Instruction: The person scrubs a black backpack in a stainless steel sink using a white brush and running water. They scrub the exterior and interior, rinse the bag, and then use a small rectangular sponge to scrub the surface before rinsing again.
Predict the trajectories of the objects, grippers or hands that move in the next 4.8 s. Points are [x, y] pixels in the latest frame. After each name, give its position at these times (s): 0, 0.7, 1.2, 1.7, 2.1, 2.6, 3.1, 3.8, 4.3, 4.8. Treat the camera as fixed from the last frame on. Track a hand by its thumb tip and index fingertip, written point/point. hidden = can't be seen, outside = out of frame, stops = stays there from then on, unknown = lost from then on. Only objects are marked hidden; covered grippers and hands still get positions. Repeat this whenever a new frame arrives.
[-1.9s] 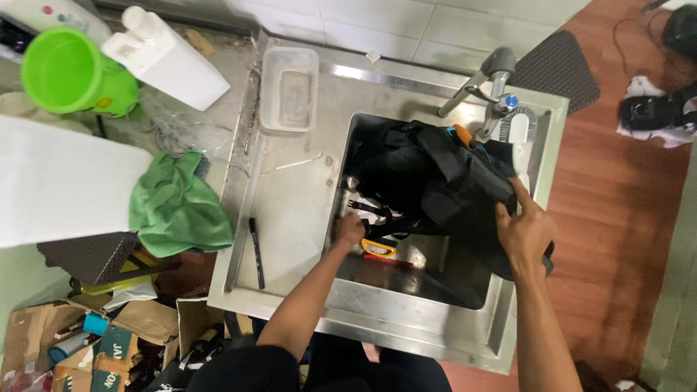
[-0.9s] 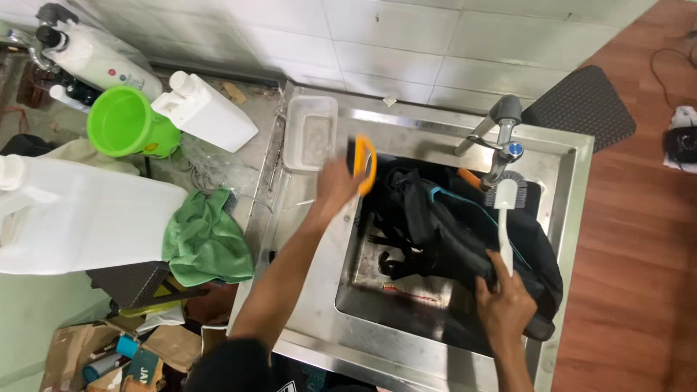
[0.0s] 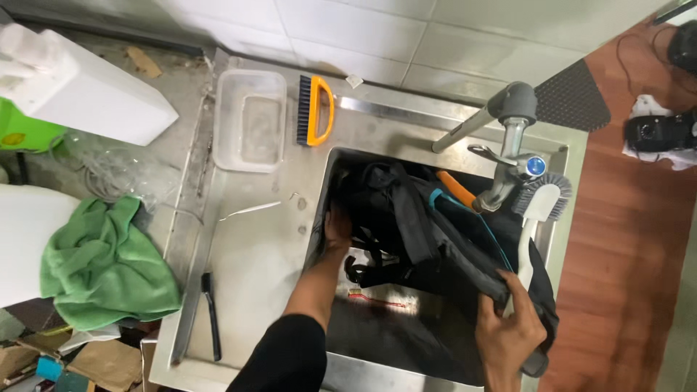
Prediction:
black backpack with blue trim: [444, 240] [449, 246] [445, 246] [449, 259] [446, 272] [411, 320] [397, 322] [399, 309] [401, 306] [403, 305]
white long-handled brush: [530, 225] [525, 229] [519, 232] [508, 242] [477, 263] [396, 352] [367, 256] [401, 246] hidden hidden
small rectangular scrubber with yellow label: hidden [330, 219] [299, 170] stops
red toothbrush: [378, 301] [378, 301] [378, 301] [388, 310] [267, 210] [251, 207] stops
left hand: [343, 213]/[339, 197] [342, 232]/[311, 229] [351, 253]/[335, 239] [372, 295]/[371, 295] [259, 235]/[256, 236] [367, 337]/[357, 303] [337, 376]/[335, 343] [335, 374]/[339, 339] [338, 376]/[345, 345] [338, 375]/[344, 347]
right hand: [493, 288]/[501, 276] [490, 296]/[498, 276] [480, 294]/[493, 276] [472, 303]/[482, 288] [452, 331]/[459, 311] outside/[400, 386] [377, 276]/[377, 269] [418, 252]/[422, 263] [396, 234]/[394, 236] [397, 227]/[391, 227]

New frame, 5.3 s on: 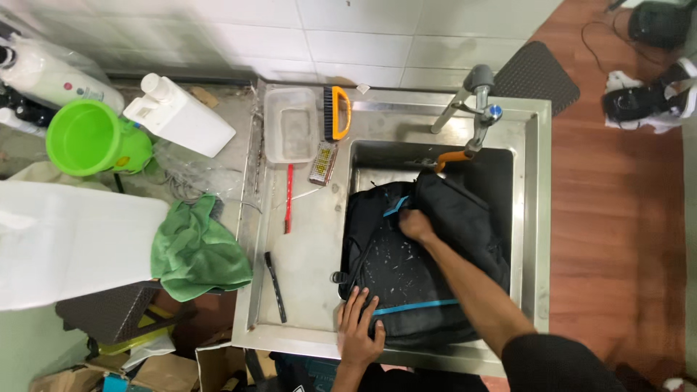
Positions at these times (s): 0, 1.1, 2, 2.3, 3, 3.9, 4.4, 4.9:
white long-handled brush: hidden [454, 257] [454, 254] [467, 249] [478, 198] [466, 205] [465, 202] [488, 194]
orange hose: [449, 159] [449, 159] [433, 165] [401, 174] [416, 182] [419, 183] [417, 180] [424, 181]
chrome tap lever: [468, 109] [476, 103] [486, 128] stops
left hand: [380, 318]/[381, 298] [476, 137]/[461, 105] [441, 164]/[435, 166] [394, 178]/[383, 172] [403, 195]/[403, 194] [402, 192]/[405, 191] [399, 190]/[401, 190] [415, 198]/[408, 190]
right hand: [411, 221]/[407, 226] [462, 277]/[457, 275] [458, 288]/[458, 266] [474, 275]/[470, 256] [482, 225]/[485, 209] [476, 221]/[462, 216] [472, 223]/[463, 218] [498, 229]/[499, 210]

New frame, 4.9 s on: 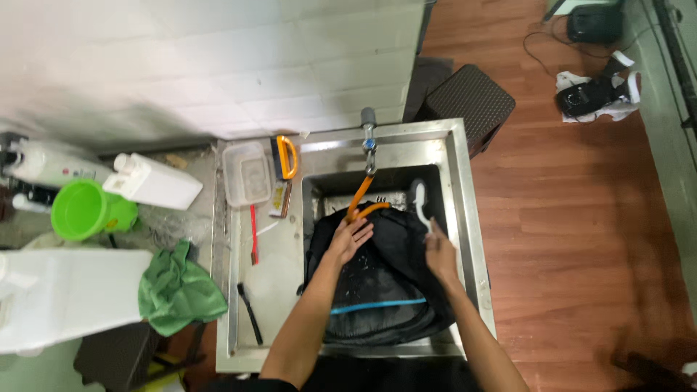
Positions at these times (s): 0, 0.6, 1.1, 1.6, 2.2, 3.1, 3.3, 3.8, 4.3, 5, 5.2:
black backpack with blue trim: [379, 278] [369, 274] [370, 269] [354, 267] [362, 271] [358, 269] [363, 271] [367, 273] [359, 273] stops
white long-handled brush: [420, 207] [408, 234] [255, 171] [254, 182] [252, 178] [325, 262] [334, 248] [337, 254] [366, 238] [389, 258] [396, 264]
orange hose: [355, 204] [361, 181] stops
left hand: [360, 219]/[356, 212] [374, 315]/[366, 286] [369, 340]/[367, 294] [356, 315]/[358, 296] [351, 347]/[362, 300] [333, 335]/[345, 310] [333, 336]/[346, 310] [340, 338]/[349, 313] [333, 336]/[345, 314] stops
right hand: [432, 236]/[433, 219] [419, 264]/[417, 251] [269, 188]/[264, 178] [270, 205]/[262, 193] [265, 186]/[270, 185] [342, 268]/[346, 272] [347, 256]/[351, 257] [354, 266]/[354, 258] [379, 243]/[379, 241] [398, 260]/[398, 264] [409, 272]/[411, 274]

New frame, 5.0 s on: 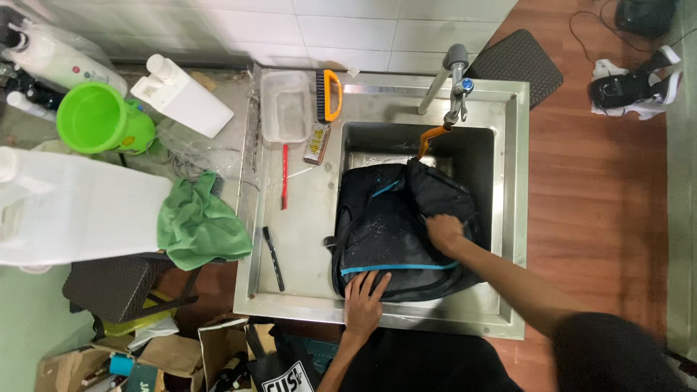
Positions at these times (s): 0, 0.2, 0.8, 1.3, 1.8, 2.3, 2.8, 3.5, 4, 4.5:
white long-handled brush: [429, 226] [436, 233] [424, 261] [426, 265] [463, 250] [415, 203] hidden hidden hidden hidden
right hand: [435, 228]/[433, 232] [449, 241]/[449, 244] [446, 271]/[443, 268] [452, 279]/[447, 272] [479, 270]/[475, 261] [422, 213]/[422, 214] [405, 197]/[404, 199] [407, 192]/[412, 197] [406, 197]/[406, 201] [394, 192]/[389, 190]

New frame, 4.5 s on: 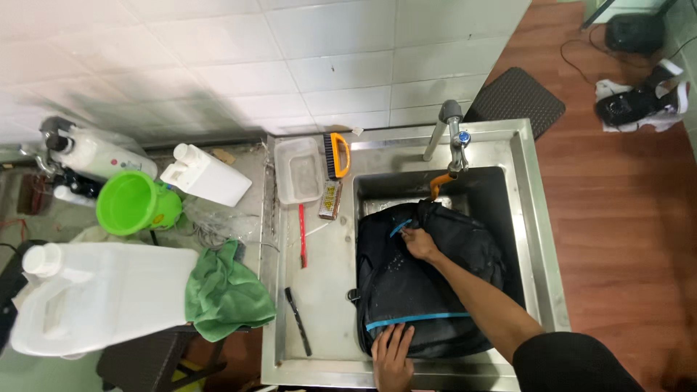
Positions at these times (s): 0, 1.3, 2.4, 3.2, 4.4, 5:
black backpack with blue trim: [428, 280] [426, 279] [437, 277] [454, 283] [440, 262] [437, 261]
white long-handled brush: hidden hidden [491, 307] [525, 248] hidden hidden
left hand: [395, 352]/[410, 326] [399, 348]/[412, 324] [461, 225]/[441, 229] [452, 229]/[457, 218] [463, 325]/[460, 310] [443, 309]/[447, 303]
right hand: [409, 235]/[404, 234] [457, 271]/[458, 278] [525, 346]/[523, 329] [557, 285]/[548, 266] [474, 227]/[482, 234] [456, 226]/[460, 230]

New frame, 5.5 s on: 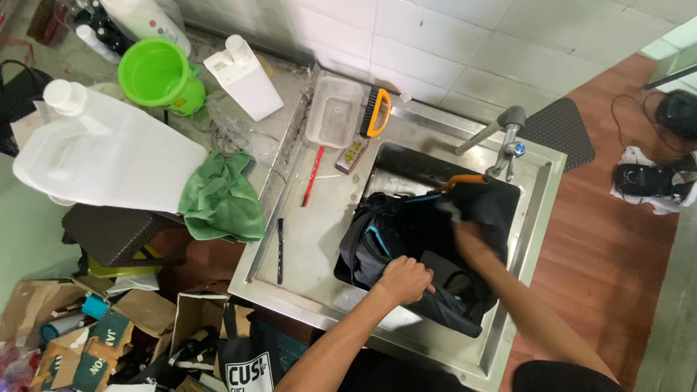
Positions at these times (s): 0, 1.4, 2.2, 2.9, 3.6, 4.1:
black backpack with blue trim: [425, 253] [420, 270] [419, 268] [401, 257] [411, 252] [404, 246]
white long-handled brush: [452, 212] [419, 209] [416, 216] [436, 235] [342, 124] [340, 118]
left hand: [422, 287]/[423, 279] [449, 354]/[447, 327] [432, 333]/[426, 319] [391, 281]/[390, 242] [394, 278]/[393, 257] [390, 298]/[397, 267]
right hand: [456, 232]/[459, 235] [403, 216]/[403, 218] [411, 223]/[396, 222] [447, 271]/[445, 254] [350, 150]/[346, 133] [346, 149]/[343, 138]

